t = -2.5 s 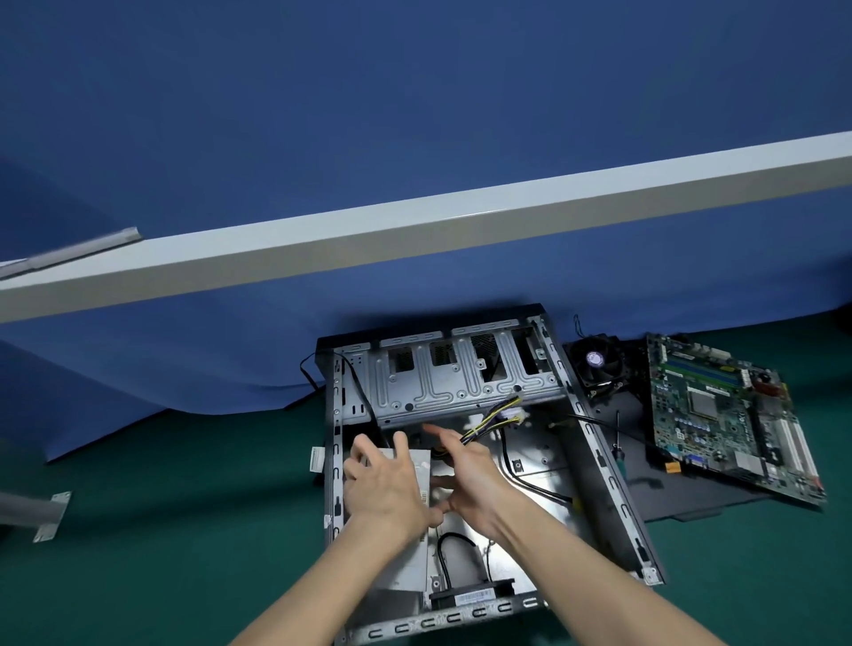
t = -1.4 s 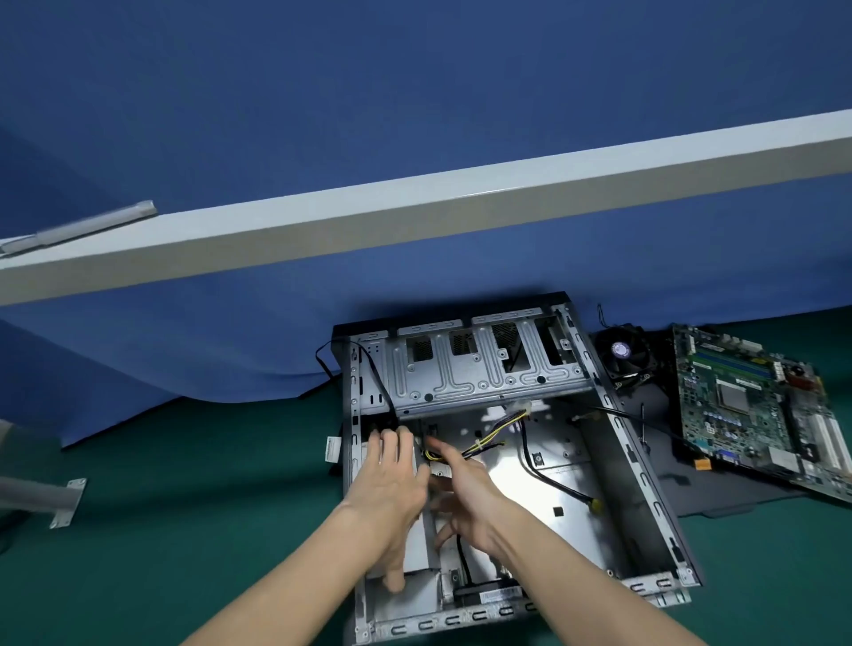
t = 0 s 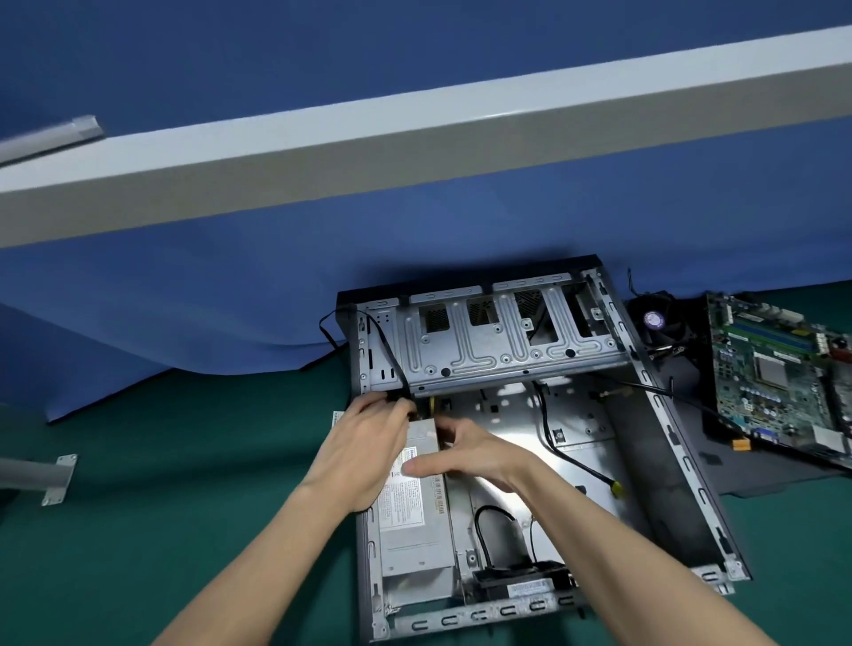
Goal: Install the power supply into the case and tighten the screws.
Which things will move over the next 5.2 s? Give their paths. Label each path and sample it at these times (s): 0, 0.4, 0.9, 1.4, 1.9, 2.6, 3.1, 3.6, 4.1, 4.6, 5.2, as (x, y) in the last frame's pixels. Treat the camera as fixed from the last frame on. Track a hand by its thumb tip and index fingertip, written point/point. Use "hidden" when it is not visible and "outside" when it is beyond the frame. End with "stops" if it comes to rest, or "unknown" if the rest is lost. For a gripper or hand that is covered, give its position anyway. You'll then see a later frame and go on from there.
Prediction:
silver power supply unit: (410, 498) (415, 528) stops
green-handled screwdriver: (675, 418) (675, 418) (675, 418) (675, 418) (675, 418) (708, 454) (734, 518) (731, 521) (816, 487) (580, 625) outside
left hand: (391, 447)/(406, 424) (390, 426)/(400, 416) (389, 424)/(402, 407) (427, 459)/(456, 421) (703, 417)/(672, 440) (671, 434)/(672, 442) (707, 468)/(680, 488) (714, 467)/(687, 490) (749, 512)/(758, 515) outside (465, 624)/(463, 619)
right hand: (403, 474)/(405, 439) (414, 505)/(412, 470) (392, 491)/(413, 467) (560, 414)/(553, 418) (703, 438)/(692, 426) (701, 466)/(716, 463) (728, 552)/(736, 549) (731, 540)/(731, 527) (771, 512)/(774, 530) (532, 643)/outside outside

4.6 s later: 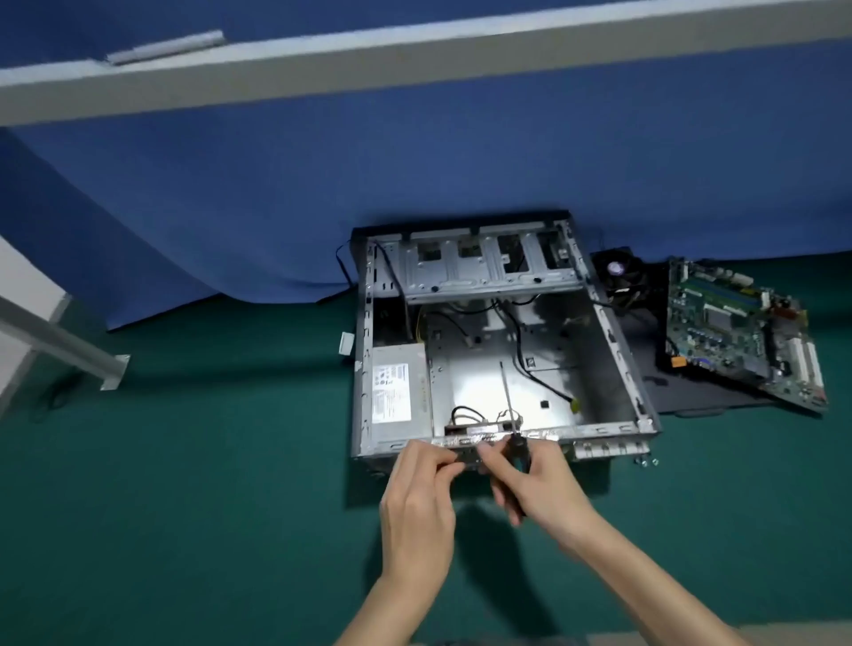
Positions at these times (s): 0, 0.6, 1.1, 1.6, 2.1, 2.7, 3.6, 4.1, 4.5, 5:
green-handled screwdriver: (516, 440) (495, 532) (494, 530) (502, 545) (503, 550) (502, 561) (461, 529) (456, 529) (444, 535) (447, 535)
left hand: (448, 462)/(452, 465) (437, 491)/(436, 486) (423, 484)/(419, 478) (434, 491)/(427, 487) (435, 476)/(429, 477) (437, 476)/(428, 475) (426, 487)/(436, 483) (424, 487)/(435, 481) (434, 488)/(428, 497) (437, 490)/(439, 489)
right hand: (478, 444)/(491, 481) (479, 541)/(492, 569) (480, 539)/(488, 568) (489, 557)/(497, 585) (490, 562)/(498, 590) (488, 574)/(496, 605) (446, 530)/(456, 557) (445, 534)/(454, 557) (423, 534)/(424, 555) (440, 548)/(459, 555)

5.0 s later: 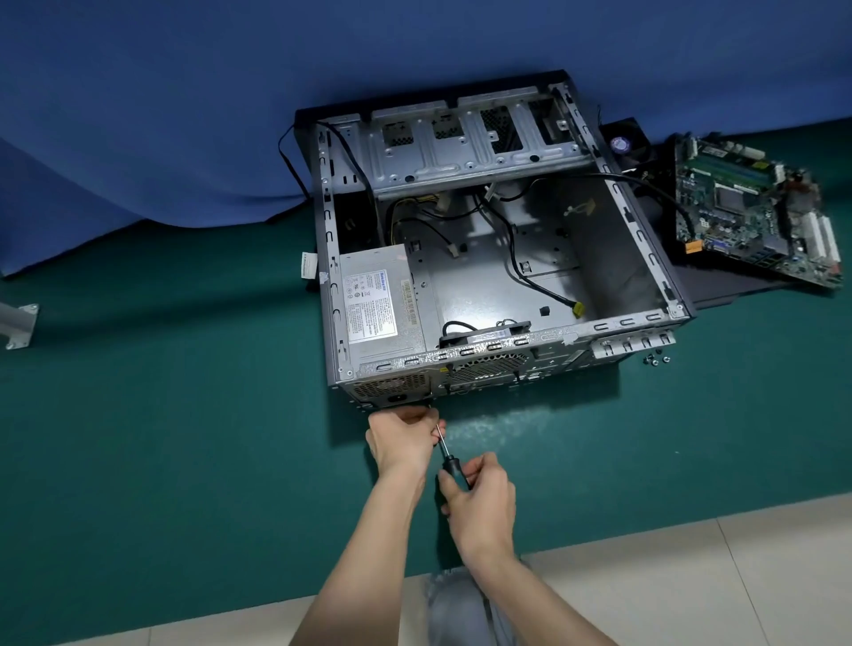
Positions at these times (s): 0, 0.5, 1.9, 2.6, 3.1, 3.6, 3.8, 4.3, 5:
left hand: (434, 416)/(435, 416) (441, 420)/(438, 421) (461, 399)/(422, 428) (395, 272)/(379, 238) stops
right hand: (443, 476)/(464, 481) (434, 472)/(448, 482) (435, 472)/(455, 478) (435, 461)/(446, 473) (438, 466)/(455, 469) (436, 469)/(459, 475) (433, 468)/(443, 472) stops

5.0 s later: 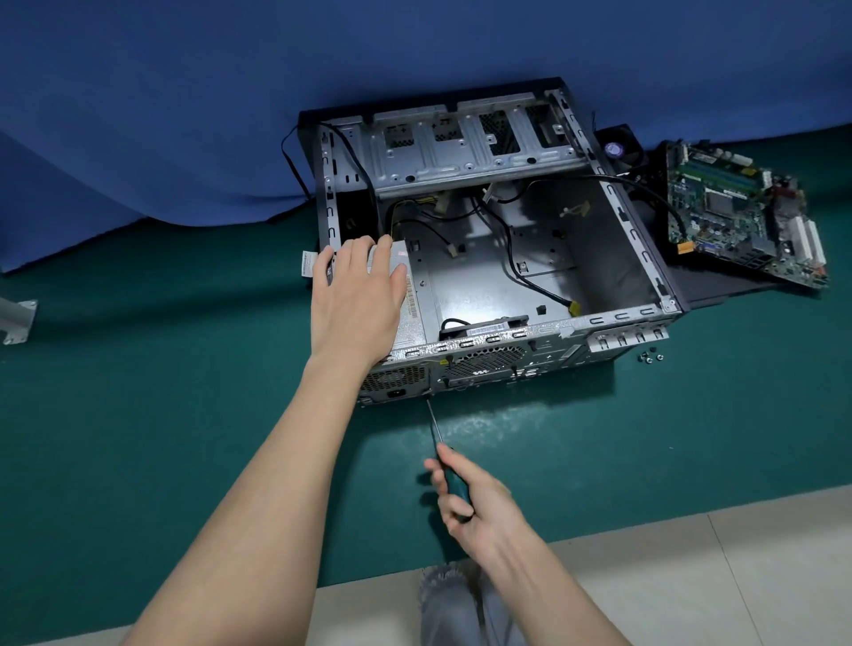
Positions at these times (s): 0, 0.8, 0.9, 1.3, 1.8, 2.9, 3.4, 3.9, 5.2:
right hand: (431, 458)/(443, 465) (429, 461)/(450, 471) (430, 457)/(437, 464) (431, 461)/(440, 464) (427, 457)/(434, 462) (427, 464)/(452, 451) (439, 461)/(454, 456) (430, 462)/(446, 461) (432, 434)/(435, 451)

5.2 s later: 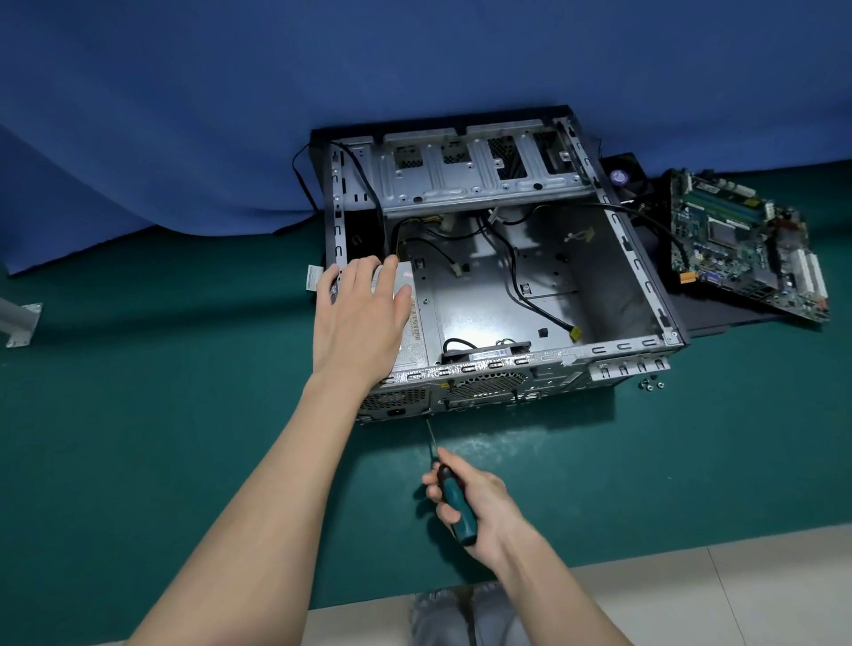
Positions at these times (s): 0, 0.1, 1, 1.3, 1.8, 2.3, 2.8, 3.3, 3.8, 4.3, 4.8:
green-handled screwdriver: (445, 477) (447, 474) (449, 451) (452, 450) (452, 440) (460, 448) (535, 477) (540, 412) stops
left hand: (398, 286)/(384, 256) (398, 286)/(385, 254) (398, 285)/(385, 256) (397, 286)/(384, 253) (399, 287)/(385, 254) (400, 287)/(386, 254) (399, 288)/(385, 252) (398, 287)/(384, 250) (348, 288)/(317, 255) (345, 287)/(315, 252) (342, 282)/(314, 246)
right hand: (431, 455)/(433, 472) (433, 454)/(435, 472) (430, 432)/(423, 425) (432, 437)/(427, 425) (422, 430)/(426, 423) (436, 438)/(444, 440) (523, 466)/(517, 478) (553, 413)/(549, 434) (417, 257)/(426, 263) (376, 297)/(387, 310) (383, 305)/(396, 311)

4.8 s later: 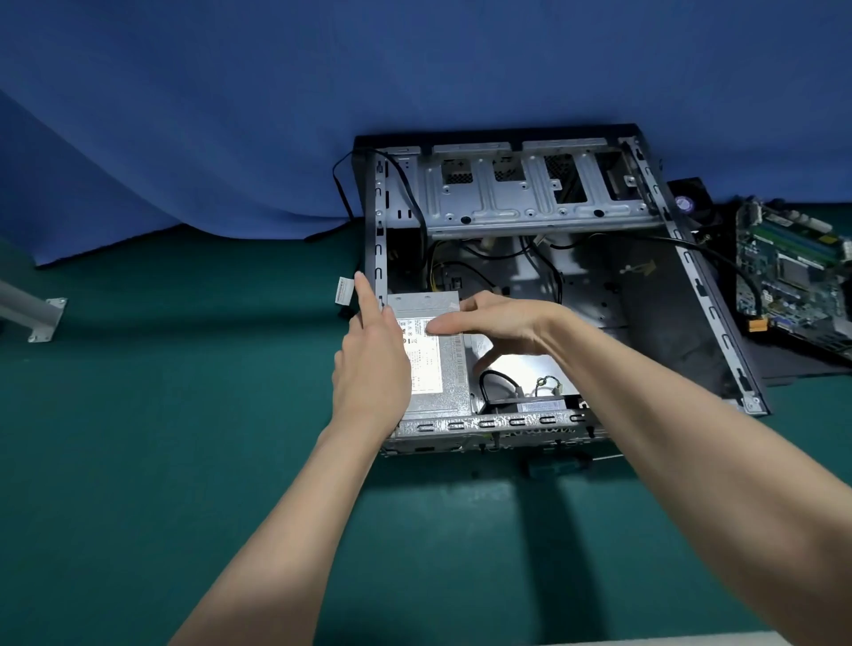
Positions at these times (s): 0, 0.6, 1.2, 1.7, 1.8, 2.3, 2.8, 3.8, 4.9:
green-handled screwdriver: (578, 462) (578, 462) (578, 462) (577, 463) (577, 464) (582, 510) (531, 514) (531, 510) (498, 539)
left hand: (381, 310)/(353, 267) (398, 299)/(357, 253) (393, 301)/(389, 258) (429, 388)/(426, 365) (490, 455)/(488, 469) (475, 474)/(465, 468) (457, 471)/(454, 477) (467, 474)/(437, 461) (447, 481)/(444, 462)
right hand: (424, 339)/(436, 343) (429, 398)/(433, 313) (527, 310)/(535, 332) (552, 452)/(559, 477) (549, 453)/(553, 475) (556, 499)/(553, 509) (511, 513)/(501, 510) (508, 511)/(497, 508) (481, 535)/(481, 550)

